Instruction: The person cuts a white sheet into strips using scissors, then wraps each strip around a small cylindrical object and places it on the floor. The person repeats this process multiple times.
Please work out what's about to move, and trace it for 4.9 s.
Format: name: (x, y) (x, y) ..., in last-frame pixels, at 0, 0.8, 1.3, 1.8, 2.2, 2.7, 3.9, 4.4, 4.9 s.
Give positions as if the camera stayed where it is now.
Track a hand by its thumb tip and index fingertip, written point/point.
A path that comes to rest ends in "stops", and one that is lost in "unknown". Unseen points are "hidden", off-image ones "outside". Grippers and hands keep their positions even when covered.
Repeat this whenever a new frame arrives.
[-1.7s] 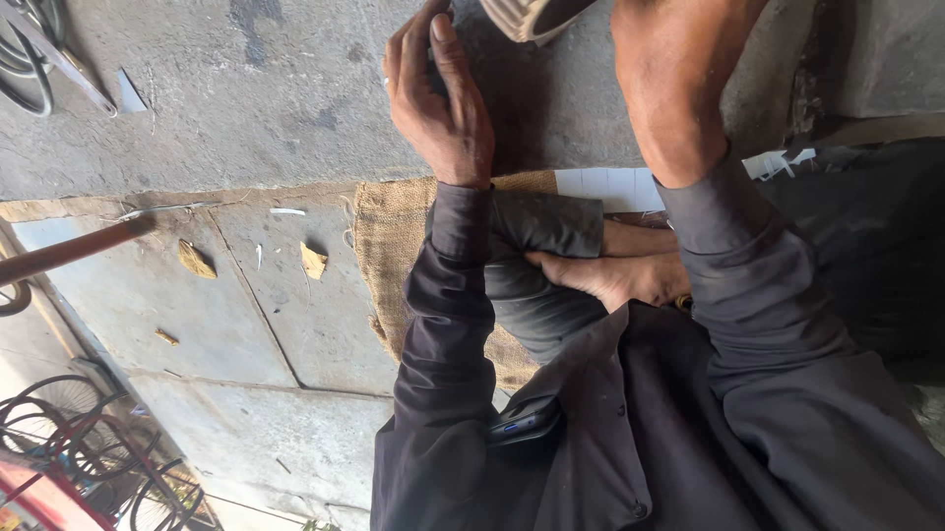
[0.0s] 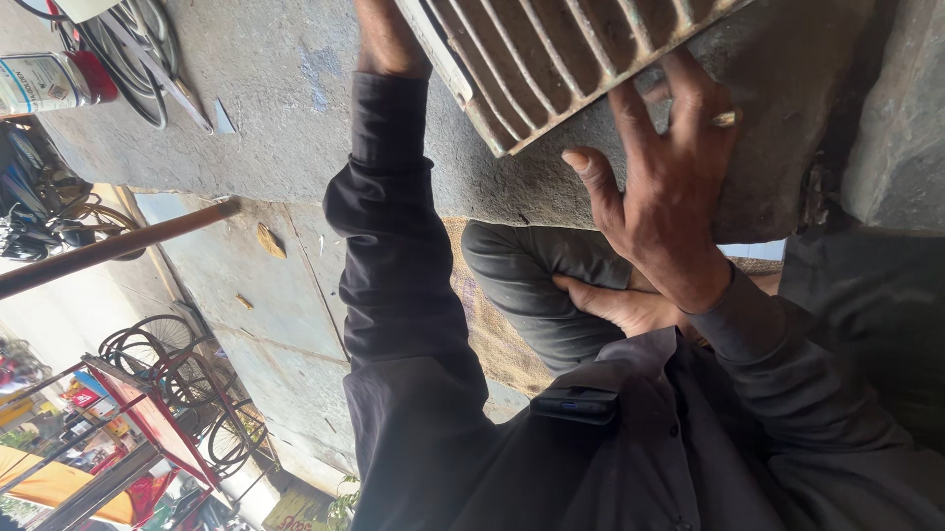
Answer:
ribbed metal motor housing: (561, 44) (473, 135) (513, 72) (717, 21) (595, 28) (155, 408) outside stops
white sheet strip: hidden hidden hidden hidden hidden hidden (720, 273) (692, 285) (665, 277)
right hand: (565, 159)/(609, 66) (693, 93)/(699, 25) (932, 126)/outside outside outside (653, 141)/(707, 53) (721, 247)/(726, 230) (720, 258)/(736, 240) (775, 273)/(771, 252)

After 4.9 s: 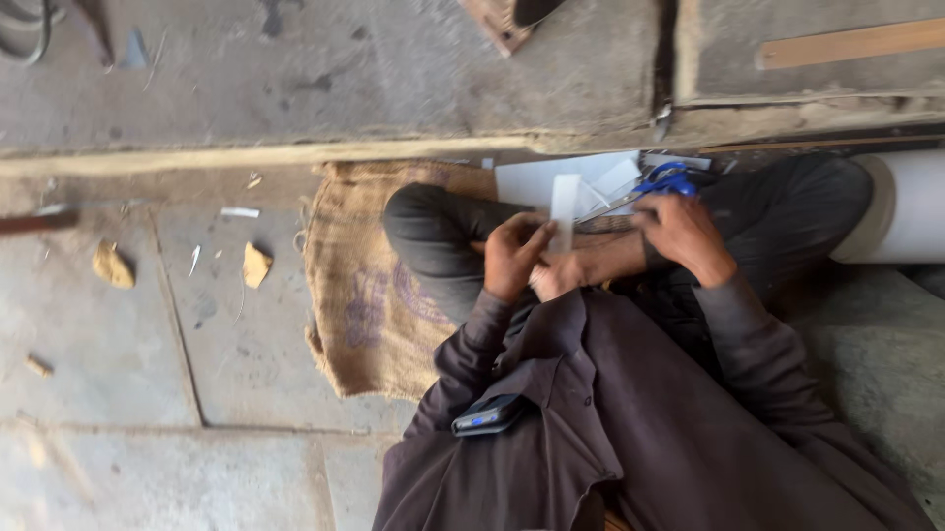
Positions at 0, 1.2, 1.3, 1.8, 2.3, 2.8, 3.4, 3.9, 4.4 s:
white sheet strip: (563, 212) (581, 109) (584, 70) (684, 18) (722, 52) (698, 38) (696, 39) (690, 42) (698, 49)
blue-handled scissors: (653, 183) (666, 235) (659, 244) (705, 202) (715, 184) (693, 182) (684, 182) (678, 180) (686, 190)
left hand: (553, 222)/(551, 217) (580, 146)/(562, 98) (591, 122)/(586, 102) (662, 87)/(657, 87) (690, 112)/(684, 114) (669, 100)/(664, 103) (669, 104)/(658, 109) (663, 107)/(658, 109) (667, 118)/(660, 119)
right hand: (633, 205)/(627, 192) (678, 267)/(654, 236) (671, 270)/(648, 236) (702, 264)/(663, 175) (703, 249)/(668, 163) (687, 243)/(651, 154) (669, 239)/(652, 159) (653, 230)/(656, 155) (670, 243)/(653, 166)

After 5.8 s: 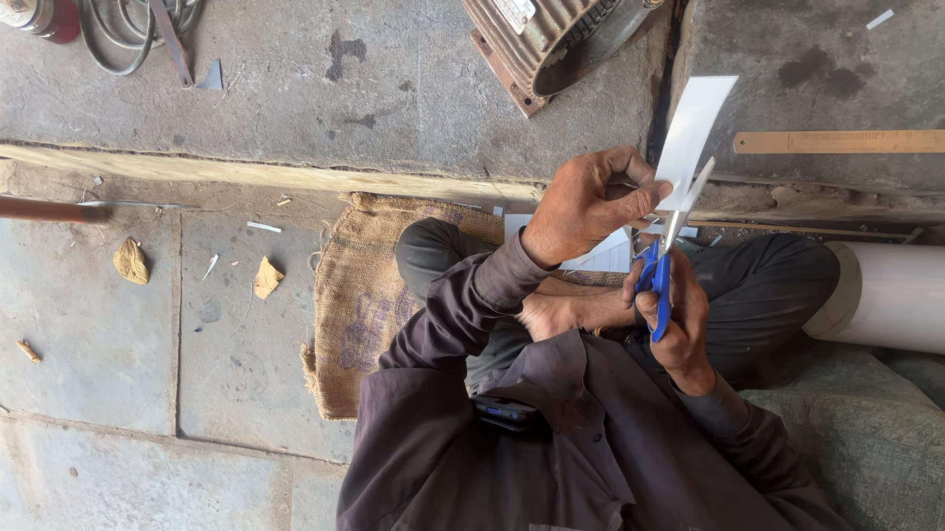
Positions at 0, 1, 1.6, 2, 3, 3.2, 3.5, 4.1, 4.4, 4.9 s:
white sheet strip: (690, 142) (685, 142) (692, 166) (675, 166) (677, 109) (689, 108) (698, 119) (691, 126) (693, 132) (697, 137)
blue-handled scissors: (663, 251) (661, 266) (674, 251) (666, 266) (700, 239) (687, 228) (684, 223) (680, 234) (683, 222) (687, 229)
left hand: (660, 197)/(652, 193) (657, 194)/(655, 195) (660, 214)/(656, 210) (653, 208)/(648, 181) (668, 138)/(668, 107) (680, 147)/(682, 106) (686, 171)/(688, 123) (684, 182)/(682, 135) (682, 189)/(683, 139) (686, 195)/(691, 141)
right hand: (644, 292)/(648, 237) (652, 304)/(644, 241) (654, 298)/(651, 257) (658, 313)/(647, 269) (711, 265)/(678, 238) (695, 252)/(663, 228) (685, 252)/(663, 228) (676, 264)/(667, 232) (677, 255)/(665, 221) (675, 264)/(669, 242)

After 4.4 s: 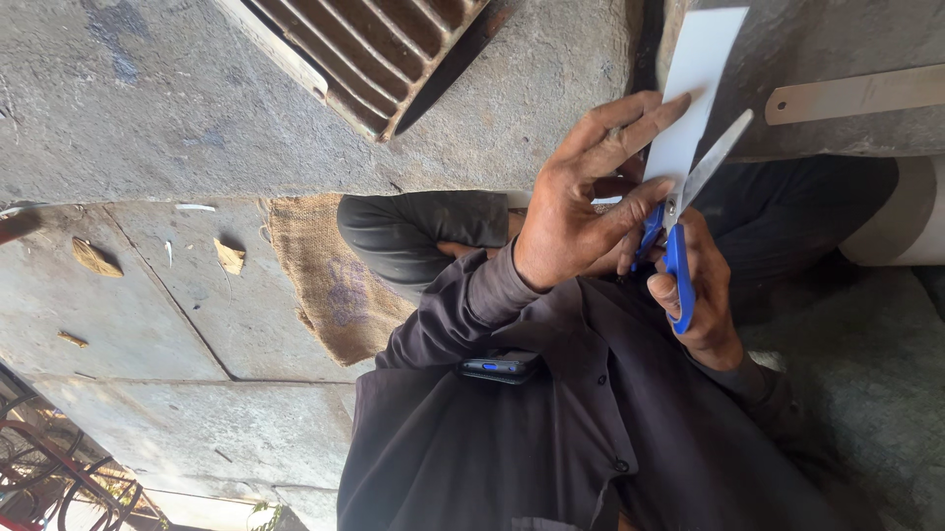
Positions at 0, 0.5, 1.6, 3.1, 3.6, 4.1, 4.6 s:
white sheet strip: (691, 97) (693, 125) (700, 256) (691, 315) (667, 309) (669, 333) (671, 338)
blue-handled scissors: (672, 220) (676, 235) (677, 293) (687, 323) (653, 336) (676, 327) (681, 320)
left hand: (669, 191)/(671, 122) (672, 210)/(680, 146) (672, 314)/(695, 268) (677, 316)/(705, 286) (655, 313)/(677, 286) (653, 329)/(685, 308) (659, 339)/(688, 310)
right hand: (656, 285)/(649, 205) (655, 291)/(652, 247) (646, 336)/(650, 285) (669, 392)/(664, 299) (646, 413)/(629, 297) (655, 392)/(652, 295) (647, 381)/(639, 306)

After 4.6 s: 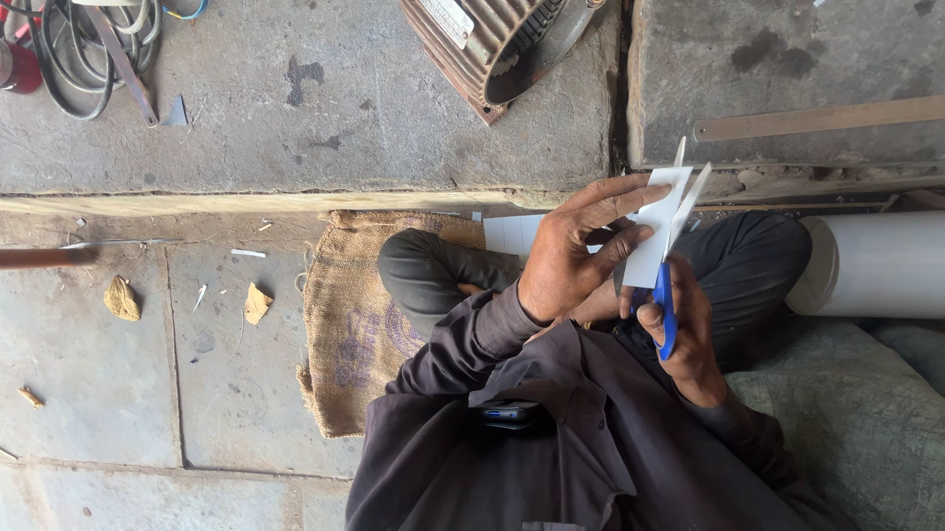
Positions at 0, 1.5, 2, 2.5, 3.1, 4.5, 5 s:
white sheet strip: (656, 227) (608, 190) (595, 184) (610, 196) (615, 204) stops
blue-handled scissors: (664, 260) (673, 229) (636, 252) (626, 262) (630, 265) (646, 273) (663, 240)
left hand: (648, 239)/(662, 189) (600, 214)/(605, 156) (591, 210)/(592, 149) (605, 225)/(610, 162) (609, 234)/(616, 169) stops
right hand: (646, 310)/(632, 267) (657, 277)/(651, 226) (621, 304)/(620, 243) (621, 316)/(609, 261) (616, 310)/(615, 262) (628, 316)/(628, 278) (644, 291)/(639, 253)

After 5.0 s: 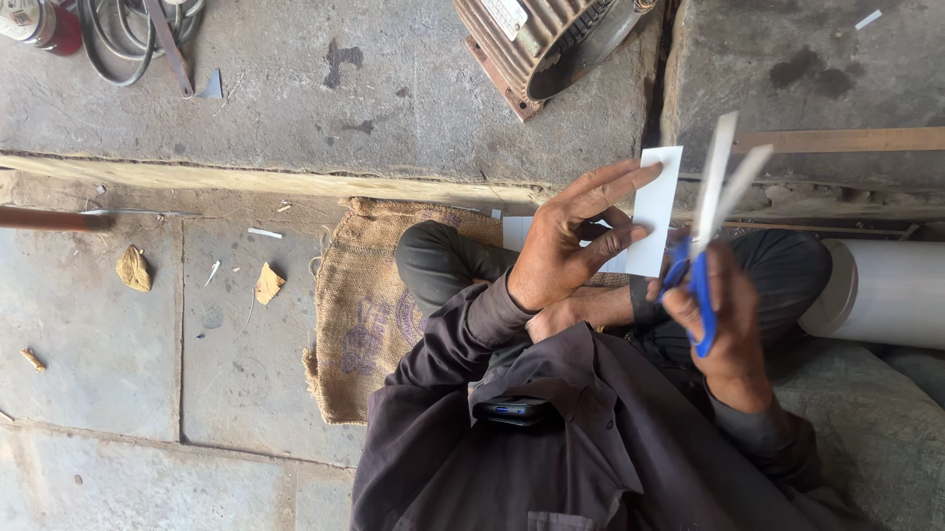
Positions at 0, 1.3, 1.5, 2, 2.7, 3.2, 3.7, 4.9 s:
white sheet strip: (654, 211) (662, 219) (662, 219) (664, 222) (631, 235) (648, 233) (637, 192) (646, 176)
blue-handled scissors: (697, 248) (663, 279) (663, 279) (660, 281) (731, 197) (766, 157) (769, 184) (677, 240)
left hand: (642, 239)/(654, 173) (647, 246)/(669, 181) (648, 246)/(670, 179) (649, 248)/(669, 183) (613, 259)/(645, 159) (596, 218)/(597, 126) (660, 201)/(662, 191) (666, 183)/(666, 183)
right hand: (675, 296)/(670, 260) (637, 318)/(642, 284) (635, 312)/(642, 290) (633, 314)/(641, 287) (678, 245)/(700, 197) (703, 201)/(731, 160) (705, 212)/(733, 177) (652, 278)/(655, 239)

